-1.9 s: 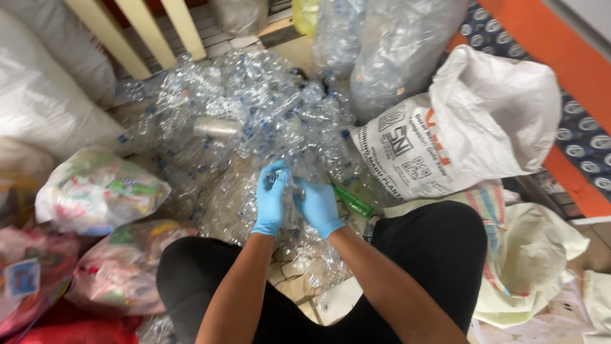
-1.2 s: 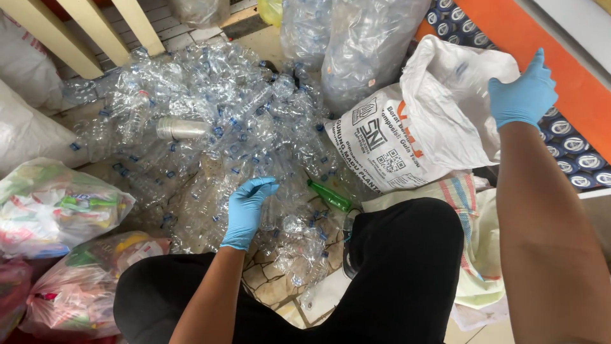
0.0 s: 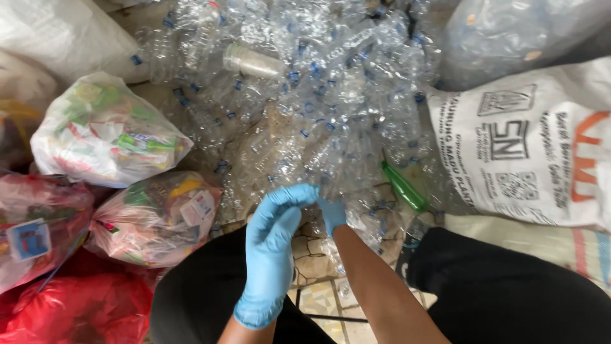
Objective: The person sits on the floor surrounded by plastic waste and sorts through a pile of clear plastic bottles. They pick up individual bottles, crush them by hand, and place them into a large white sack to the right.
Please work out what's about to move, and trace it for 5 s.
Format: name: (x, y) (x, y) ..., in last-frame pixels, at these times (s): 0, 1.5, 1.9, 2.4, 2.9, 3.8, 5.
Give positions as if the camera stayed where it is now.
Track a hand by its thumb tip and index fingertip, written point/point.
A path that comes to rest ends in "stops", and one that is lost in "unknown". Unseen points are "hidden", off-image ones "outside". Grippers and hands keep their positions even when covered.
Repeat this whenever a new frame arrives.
clear plastic bottle: hidden (264, 204) (271, 225) (292, 217) (288, 224) (290, 229) (288, 218)
left hand: (300, 208)/(309, 189) (253, 186)/(244, 187) (280, 211)/(256, 183) (297, 199)/(285, 198) (324, 232)/(284, 187) (305, 217)/(269, 175) (312, 221)/(280, 178)
right hand: (319, 194)/(329, 198) (272, 248)/(281, 233) (267, 277)/(281, 222) (283, 259)/(289, 245) (293, 263)/(303, 237) (289, 280)/(304, 238) (294, 268)/(306, 224)

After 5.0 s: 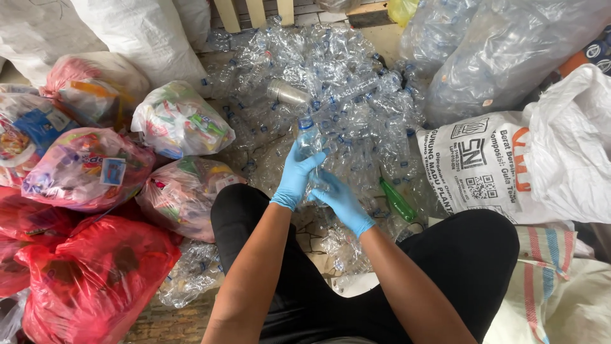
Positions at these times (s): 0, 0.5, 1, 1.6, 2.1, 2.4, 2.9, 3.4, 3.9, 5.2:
clear plastic bottle: (311, 158) (310, 157) (318, 166) (313, 166) (326, 179) (329, 180) (326, 188) (330, 186) (329, 181) (343, 187)
left hand: (327, 155)/(309, 133) (314, 149)/(310, 149) (331, 153)/(320, 138) (314, 146)/(307, 151) (336, 160)/(327, 150) (339, 153)/(326, 159) (326, 160)/(331, 156) (340, 158)/(335, 161) (334, 166)/(329, 158) (344, 167)/(342, 169)
right hand: (312, 190)/(321, 170) (309, 187)/(316, 190) (316, 202)/(322, 180) (316, 198)/(322, 187) (323, 211)/(322, 200) (330, 198)/(340, 200) (322, 207)/(324, 189) (326, 214)/(327, 209) (325, 211)/(333, 170) (345, 201)/(348, 181)

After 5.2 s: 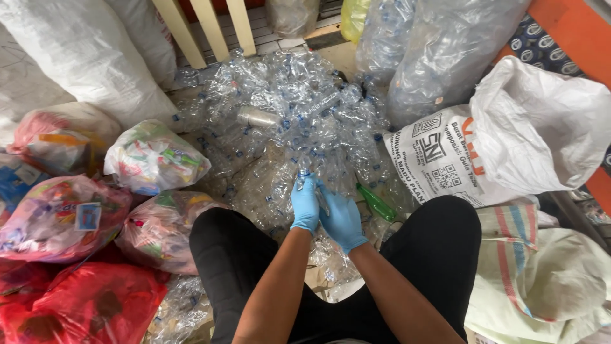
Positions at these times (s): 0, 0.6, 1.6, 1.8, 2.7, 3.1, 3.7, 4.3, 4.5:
clear plastic bottle: (315, 193) (531, 96) hidden hidden hidden hidden hidden hidden hidden
clear plastic bottle: hidden hidden hidden hidden (317, 244) (319, 235) (317, 190) (315, 221) (308, 222)
left hand: (314, 174)/(312, 177) (343, 204)/(335, 180) (307, 172)/(303, 158) (310, 186)/(305, 168) (364, 221)/(371, 230) (322, 253)/(343, 215) (293, 198)/(319, 204) (318, 204)/(312, 192) (307, 197)/(301, 199)
right hand: (318, 206)/(318, 187) (513, 124)/(547, 98) (358, 231)/(358, 240) (354, 231)/(361, 228) (324, 243)/(324, 242) (318, 236)/(324, 239) (316, 208)/(309, 201) (303, 262)/(315, 216) (305, 257)/(312, 224)

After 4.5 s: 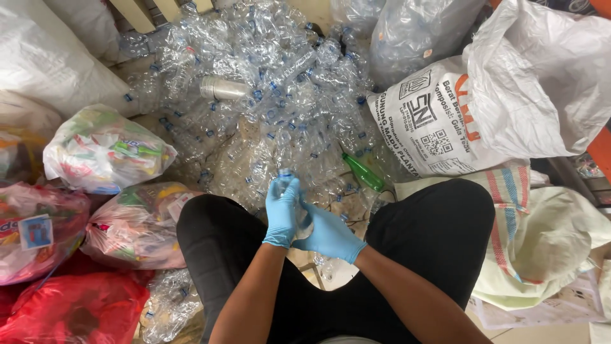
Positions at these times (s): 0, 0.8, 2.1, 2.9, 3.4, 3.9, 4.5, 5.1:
clear plastic bottle: (297, 205) (295, 210) (305, 219) (317, 170) (325, 158) outside hidden hidden
left hand: (294, 178)/(286, 180) (283, 186)/(287, 177) (301, 192)/(301, 192) (316, 143)/(310, 147) (329, 134)/(319, 130) (309, 183)/(303, 168) (301, 191)/(297, 178) (263, 173)/(254, 161)
right hand: (296, 245)/(301, 208) (305, 225)/(302, 215) (316, 232)/(300, 227) (327, 183)/(329, 185) (321, 177)/(332, 175) (565, 63)/(594, 51) (578, 17)/(610, 9) (322, 177)/(323, 181)

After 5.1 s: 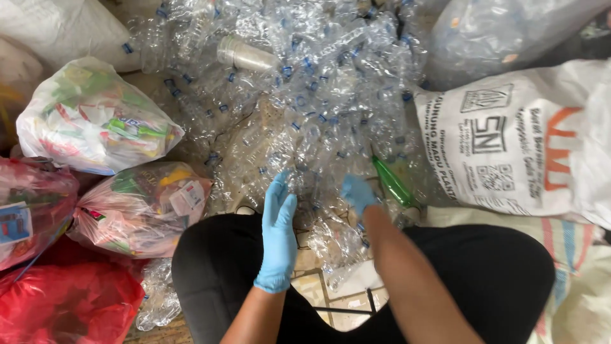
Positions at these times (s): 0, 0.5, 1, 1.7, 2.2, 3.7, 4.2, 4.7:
clear plastic bottle: hidden (305, 174) (302, 183) (324, 231) (342, 256) (342, 281) (339, 234) (342, 235)
left hand: (296, 199)/(283, 175) (297, 196)/(281, 171) (306, 187)/(288, 164) (321, 186)/(318, 191) (336, 219)/(343, 221) (340, 256)/(343, 236) (360, 207)/(349, 204) (362, 205)/(351, 211)
right hand: (348, 176)/(348, 178) (320, 158)/(318, 168) (318, 223)/(323, 205) (328, 265)/(340, 260) (360, 278)/(341, 243) (363, 323)/(328, 259) (330, 268)/(344, 257) (338, 260)/(345, 239)

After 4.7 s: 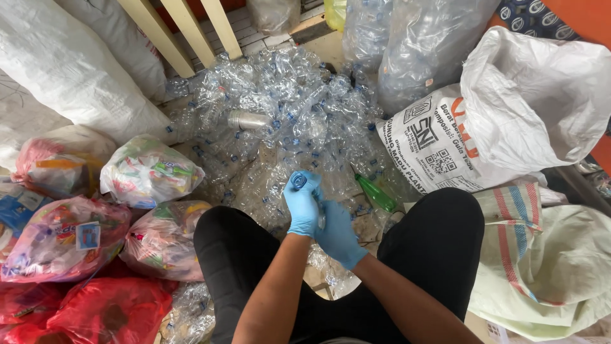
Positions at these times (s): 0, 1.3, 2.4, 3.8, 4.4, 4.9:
clear plastic bottle: (311, 203) (314, 200) (481, 99) hidden hidden hidden
clear plastic bottle: hidden hidden hidden (352, 113) (342, 127) (315, 172)
left hand: (318, 176)/(310, 180) (319, 182)/(315, 186) (331, 210)/(328, 177) (331, 224)/(331, 203) (328, 187)/(311, 158) (324, 155)/(309, 153)
right hand: (313, 225)/(317, 210) (308, 219)/(314, 224) (465, 127)/(468, 115) (355, 128)/(357, 116) (339, 142)/(344, 124) (322, 200)/(323, 176)

